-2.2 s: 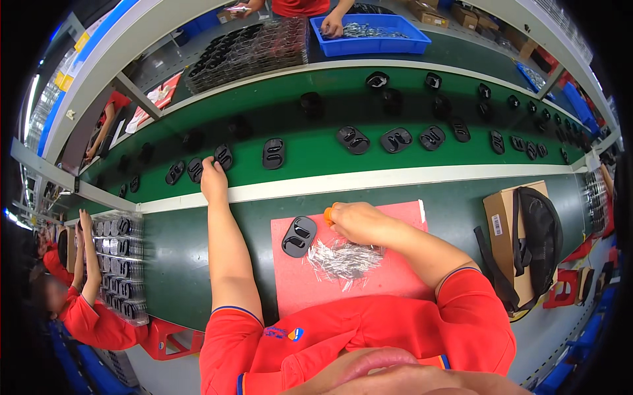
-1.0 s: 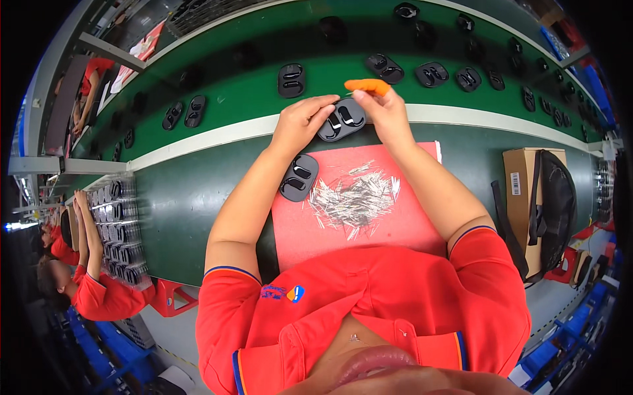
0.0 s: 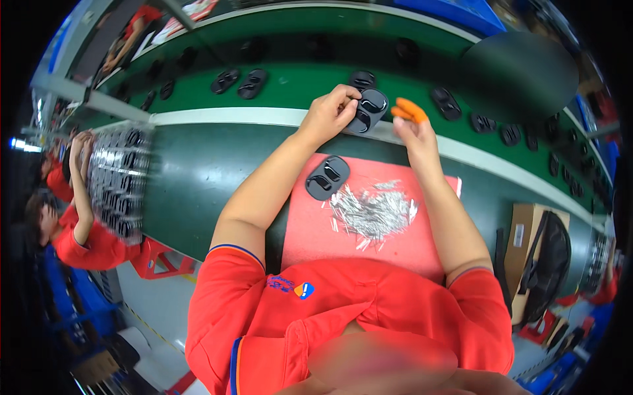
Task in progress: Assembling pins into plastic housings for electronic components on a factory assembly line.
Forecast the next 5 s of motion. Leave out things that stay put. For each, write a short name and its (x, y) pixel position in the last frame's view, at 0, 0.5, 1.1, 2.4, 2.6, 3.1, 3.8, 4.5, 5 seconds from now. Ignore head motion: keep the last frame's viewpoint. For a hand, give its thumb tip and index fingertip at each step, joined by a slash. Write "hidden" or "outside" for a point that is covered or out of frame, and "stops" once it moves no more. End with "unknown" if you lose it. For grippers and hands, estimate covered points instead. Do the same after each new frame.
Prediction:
black oval plastic housing: (367, 111) (277, 80) stops
black oval plastic housing: (252, 84) (244, 88) (299, 68) (342, 136) (301, 88) (274, 84) stops
black oval plastic housing: (226, 81) (226, 81) (226, 81) (226, 81) (226, 81) (243, 82) (251, 75) (282, 85) (322, 117)
left hand: (355, 103)/(358, 91) (273, 83)/(263, 75) (298, 72)/(298, 74) (343, 124)/(351, 105) (295, 85)/(294, 77) (244, 82)/(239, 78) (265, 76)/(270, 70) (277, 85)/(286, 81) (310, 105)/(314, 94)
right hand: (394, 121)/(397, 104) (359, 177)/(362, 168) (368, 131)/(365, 122) (357, 117)/(359, 104) (359, 121)/(362, 105) (343, 182)/(346, 173) (323, 178)/(331, 170) (316, 162)/(315, 154) (346, 98)/(346, 95)

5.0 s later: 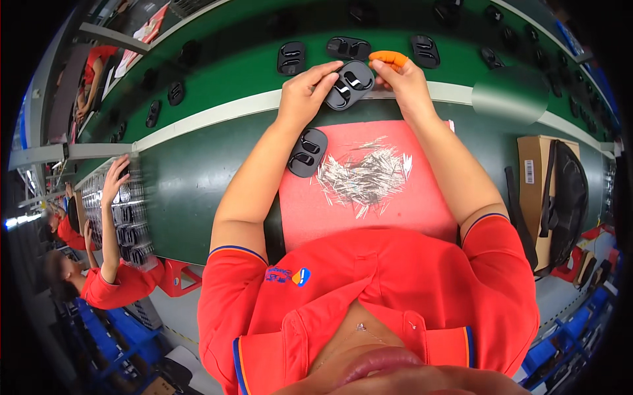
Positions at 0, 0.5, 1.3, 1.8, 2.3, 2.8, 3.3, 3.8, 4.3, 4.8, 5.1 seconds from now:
black oval plastic housing: (349, 85) (357, 101) (358, 102) (358, 100) (318, 67) (273, 48) stops
black oval plastic housing: (176, 93) (176, 93) (176, 93) (176, 93) (176, 93) (202, 77) (207, 64) (346, 83) (366, 94) (367, 100) (283, 55)
left hand: (335, 75)/(337, 61) (350, 88)/(352, 78) (351, 87)/(351, 79) (350, 88)/(350, 79) (301, 64)/(302, 54) (218, 68)/(204, 69) (210, 67)/(215, 69) (333, 76)/(335, 67) (348, 83)/(351, 74) (348, 89)/(351, 80) (288, 56)/(287, 44)
right hand: (374, 62)/(370, 58) (364, 75)/(362, 66) (364, 78)/(360, 69) (364, 77)/(361, 69) (363, 81)/(362, 66) (348, 145)/(353, 136) (340, 137)/(343, 129) (376, 60)/(371, 51) (365, 73)/(365, 63) (358, 83)/(357, 73) (371, 79)/(370, 60)

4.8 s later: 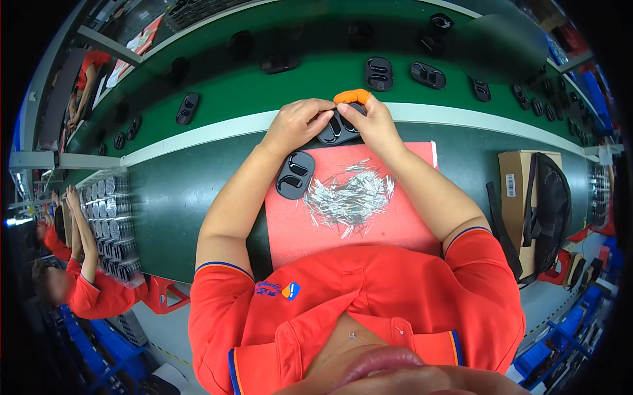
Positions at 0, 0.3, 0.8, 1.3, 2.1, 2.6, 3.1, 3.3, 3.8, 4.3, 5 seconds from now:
black oval plastic housing: (338, 124) (273, 77) (265, 87) stops
black oval plastic housing: (187, 108) (187, 108) (187, 105) (189, 95) (293, 123) (291, 133) (284, 136) (246, 100) (245, 89) stops
black oval plastic housing: (295, 175) (295, 175) (295, 175) (295, 175) (295, 175) (295, 175) (295, 175) (295, 175) (295, 175) (270, 172) (259, 91)
left hand: (330, 112)/(332, 103) (273, 78)/(273, 66) (209, 95)/(198, 95) (215, 90)/(214, 90) (311, 109)/(313, 96) (313, 118)/(315, 108) (301, 118)/(305, 104) (260, 96)/(259, 87) (214, 93)/(208, 87) (266, 183)/(253, 172) (246, 102)/(244, 99)
right hand: (339, 106)/(339, 96) (352, 102)/(352, 83) (345, 168)/(347, 160) (327, 157)/(334, 150) (346, 88)/(344, 78) (325, 104)/(324, 95) (318, 108)/(316, 95) (322, 106)/(322, 91) (310, 157)/(314, 150) (311, 159)/(310, 150) (300, 156)/(305, 147)

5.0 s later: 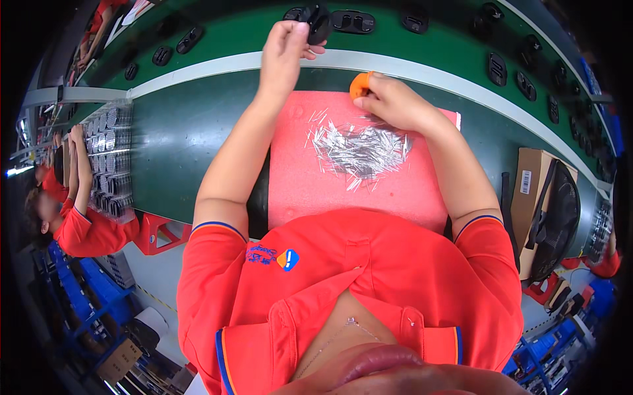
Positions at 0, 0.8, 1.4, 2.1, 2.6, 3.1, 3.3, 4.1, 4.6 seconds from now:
black oval plastic housing: (315, 24) (361, 85) (366, 88) (277, 25) stops
black oval plastic housing: (189, 39) (189, 39) (189, 39) (189, 39) (219, 26) (327, 46) (339, 60) (341, 65) (339, 66)
left hand: (309, 30)/(304, 27) (354, 69)/(356, 57) (356, 70)/(355, 61) (240, 29)/(226, 25) (220, 33)/(217, 31) (329, 47)/(323, 26) (341, 54)/(343, 44) (343, 62)/(343, 53) (338, 59)/(343, 45)
right hand: (357, 102)/(362, 94) (372, 57)/(370, 47) (366, 61)/(365, 52) (376, 104)/(378, 98) (358, 86)/(359, 81) (383, 41)/(380, 32) (371, 48)/(370, 36) (360, 51)/(359, 43) (356, 53)/(354, 44)

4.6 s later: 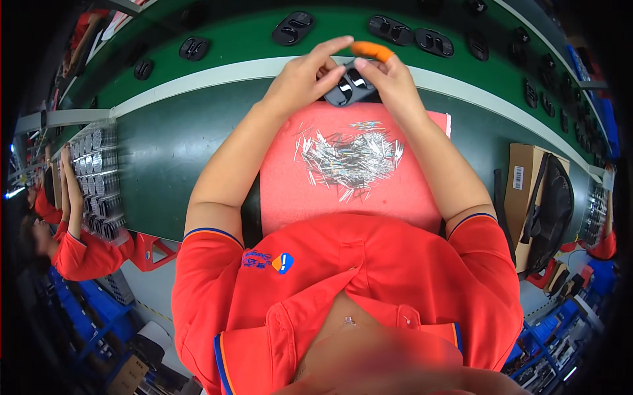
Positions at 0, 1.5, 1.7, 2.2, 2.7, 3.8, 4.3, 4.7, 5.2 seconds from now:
black oval plastic housing: (349, 85) (219, 10) stops
black oval plastic housing: (194, 47) (351, 79) (354, 85) (359, 86) (362, 84) (264, 28) stops
black oval plastic housing: (143, 68) (143, 68) (143, 68) (143, 68) (143, 68) (178, 46) (338, 71) (341, 81) (339, 82)
left hand: (336, 68)/(342, 53) (344, 66)/(346, 56) (347, 69)/(348, 59) (352, 73)/(352, 64) (342, 71)/(346, 58) (174, 52)/(164, 46) (328, 59)/(332, 48) (331, 70)/(334, 59) (328, 70)/(332, 60)
right hand: (356, 62)/(353, 52) (380, 51)/(375, 43) (365, 61)/(363, 53) (366, 61)/(362, 52) (360, 57)/(359, 43) (340, 110)/(335, 101) (378, 39)/(375, 33) (357, 56)/(358, 44) (347, 59)/(346, 51)

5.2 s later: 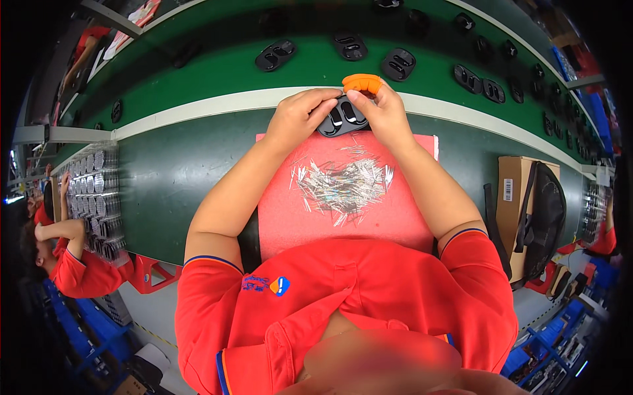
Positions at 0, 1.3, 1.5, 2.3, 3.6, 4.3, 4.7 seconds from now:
black oval plastic housing: (343, 116) (315, 46) stops
black oval plastic housing: (188, 52) (188, 52) (199, 49) (285, 54) (323, 99) (330, 115) (285, 88)
left hand: (332, 102)/(335, 92) (243, 58)/(236, 52) (217, 48)/(207, 42) (271, 63)/(276, 63) (316, 86)/(319, 73) (318, 98)/(323, 87) (272, 77)/(277, 65)
right hand: (350, 91)/(349, 83) (370, 121)/(366, 109) (371, 117)/(367, 108) (359, 120)/(366, 100) (374, 72)/(371, 63) (333, 87)/(332, 81) (318, 90)/(319, 79)

